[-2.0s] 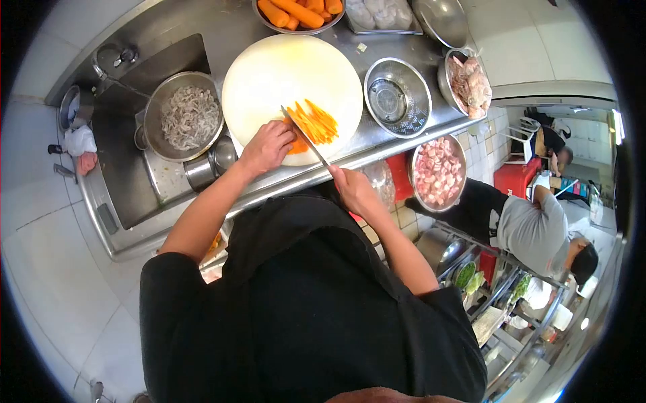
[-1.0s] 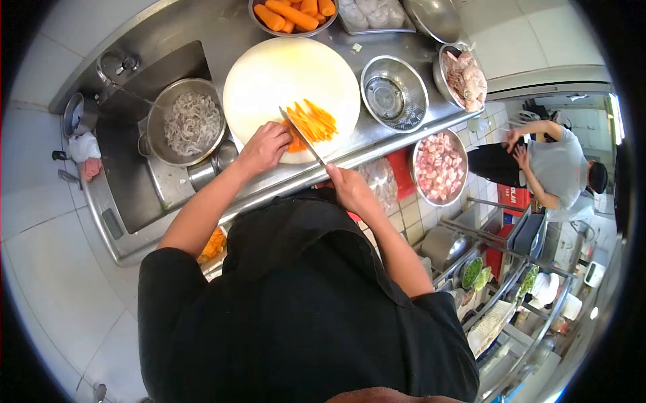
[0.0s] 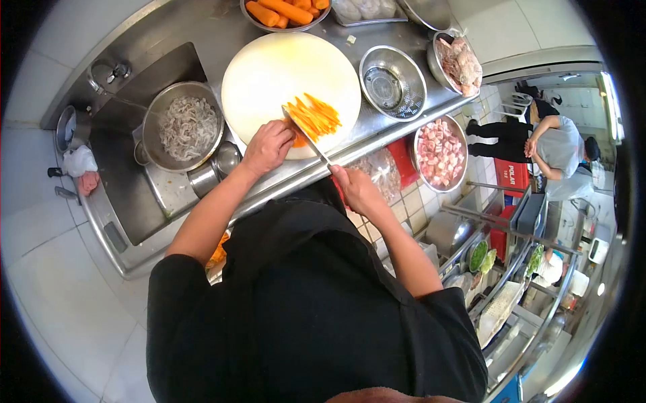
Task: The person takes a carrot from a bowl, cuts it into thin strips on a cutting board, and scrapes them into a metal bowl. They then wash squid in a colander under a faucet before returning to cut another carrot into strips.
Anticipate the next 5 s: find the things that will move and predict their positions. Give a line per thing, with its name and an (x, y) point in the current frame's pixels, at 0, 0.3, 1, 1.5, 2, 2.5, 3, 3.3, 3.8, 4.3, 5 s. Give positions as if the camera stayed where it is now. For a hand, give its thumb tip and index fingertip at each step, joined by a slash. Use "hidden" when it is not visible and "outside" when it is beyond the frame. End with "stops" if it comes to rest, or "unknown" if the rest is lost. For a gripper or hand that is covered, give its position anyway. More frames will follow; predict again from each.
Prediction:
right hand: (335, 165)/(339, 183) (332, 166)/(336, 184) (328, 162)/(332, 180) (327, 167)/(329, 182) (329, 166)/(334, 184) (324, 166)/(328, 183) (329, 168)/(332, 185) (325, 166)/(328, 184) stops

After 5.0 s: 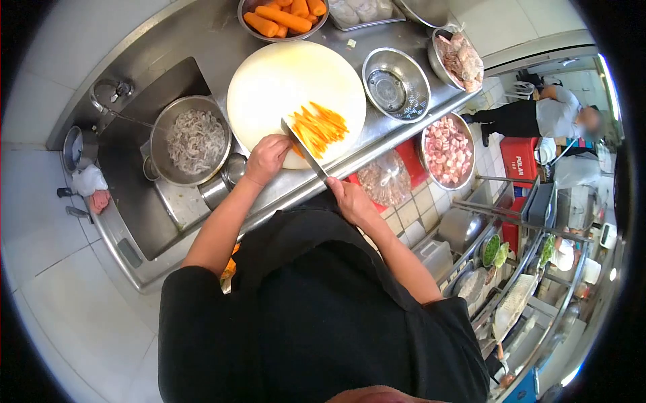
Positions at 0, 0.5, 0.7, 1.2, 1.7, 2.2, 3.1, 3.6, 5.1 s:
steel cleaver with wooden handle: (307, 153) (313, 160) (313, 160) (312, 158) (344, 152) (415, 124) (377, 113) (356, 142) (367, 139)
bunch of thin carrot strips: (319, 129) (319, 129) (319, 129) (319, 129) (323, 128) (323, 123) (323, 123) (317, 117) (387, 93)
left hand: (289, 148)/(289, 143) (289, 148)/(290, 143) (290, 148)/(291, 143) (292, 149)/(292, 146) (311, 164)/(309, 140) (403, 149)/(410, 116) (300, 138)/(271, 141) (336, 120)/(300, 109) (350, 127)/(324, 112)
right hand: (332, 177)/(335, 194) (339, 184)/(347, 209) (338, 185)/(343, 204) (337, 181)/(338, 196) (361, 181)/(371, 167) (422, 154)/(433, 143) (400, 129)/(404, 142) (370, 148)/(374, 155) (385, 154)/(387, 161)

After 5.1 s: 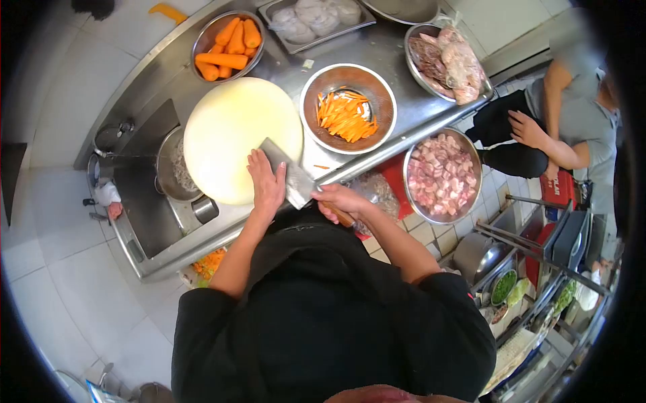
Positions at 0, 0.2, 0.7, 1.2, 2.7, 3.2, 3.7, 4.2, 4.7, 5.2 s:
steel cleaver with wooden handle: (293, 178) (311, 169) (395, 160) (391, 158) (307, 172) (308, 169) (306, 168) (307, 171) (276, 178) (275, 181)
long peeled carrot: (222, 60) (222, 60) (222, 60) (222, 60) (222, 60) (229, 62) (224, 156) (236, 158) (239, 163) (235, 170)
left hand: (282, 165)/(258, 150) (305, 153)/(283, 131) (320, 174)/(319, 172) (322, 174)/(317, 172) (198, 60)/(194, 54) (216, 69)/(216, 57) (210, 156)/(216, 147) (240, 171)/(243, 154) (245, 183)/(244, 160) (247, 187)/(243, 167)
right hand: (312, 194)/(318, 201) (327, 191)/(332, 197) (399, 197)/(395, 200) (393, 195)/(390, 198) (311, 208)/(319, 210) (313, 204)/(324, 211) (315, 194)/(326, 192) (311, 200)/(323, 196) (295, 207)/(303, 200) (292, 211)/(300, 206)

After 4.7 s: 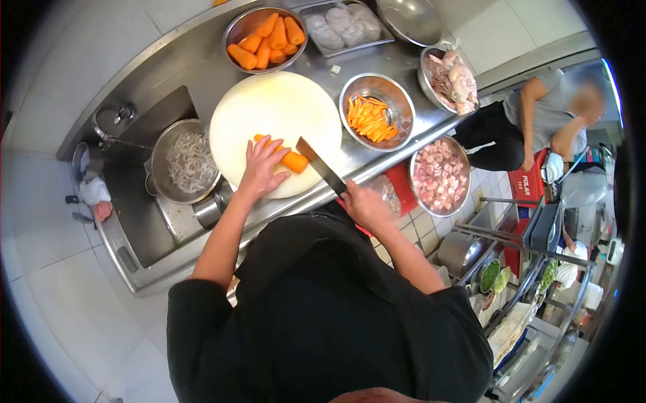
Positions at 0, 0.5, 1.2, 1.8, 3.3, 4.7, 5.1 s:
steel cleaver with wooden handle: (324, 169) (324, 172) (313, 168) (308, 168) (295, 155) (290, 158) (296, 164)
right hand: (345, 196)/(351, 190) (343, 200)/(349, 195) (342, 192)/(344, 190) (346, 191)/(346, 190) (326, 182)/(327, 179) (319, 188)/(319, 183) (329, 194)/(330, 191)

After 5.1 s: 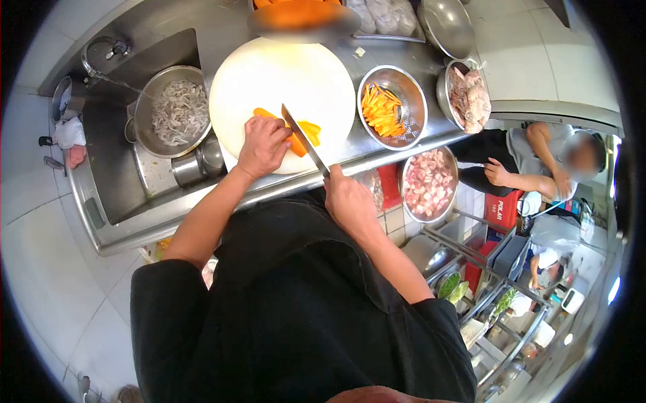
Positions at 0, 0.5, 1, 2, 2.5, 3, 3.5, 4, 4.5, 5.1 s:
steel cleaver with wooden handle: (307, 143) (297, 132) (303, 141) (305, 149) (301, 146) (304, 150) (296, 141) (299, 143) (309, 156) (298, 144)
right hand: (335, 183)/(336, 180) (313, 168)/(319, 161) (328, 170)/(328, 177) (329, 181)/(328, 189) (322, 177)/(320, 179) (329, 185)/(327, 190) (316, 172)/(315, 176) (323, 171)/(321, 180) (336, 190)/(333, 196) (321, 174)/(320, 179)

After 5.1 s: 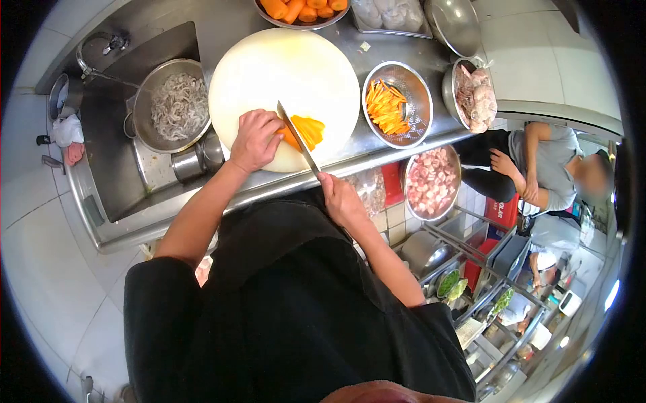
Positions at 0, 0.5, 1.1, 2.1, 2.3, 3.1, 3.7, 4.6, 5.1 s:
right hand: (324, 174)/(322, 179) (330, 184)/(328, 190) (324, 173)/(324, 181) (329, 170)/(326, 183) (331, 181)/(332, 193) (325, 171)/(323, 180) (317, 171)/(318, 178) (317, 172)/(318, 180) (326, 176)/(328, 189)

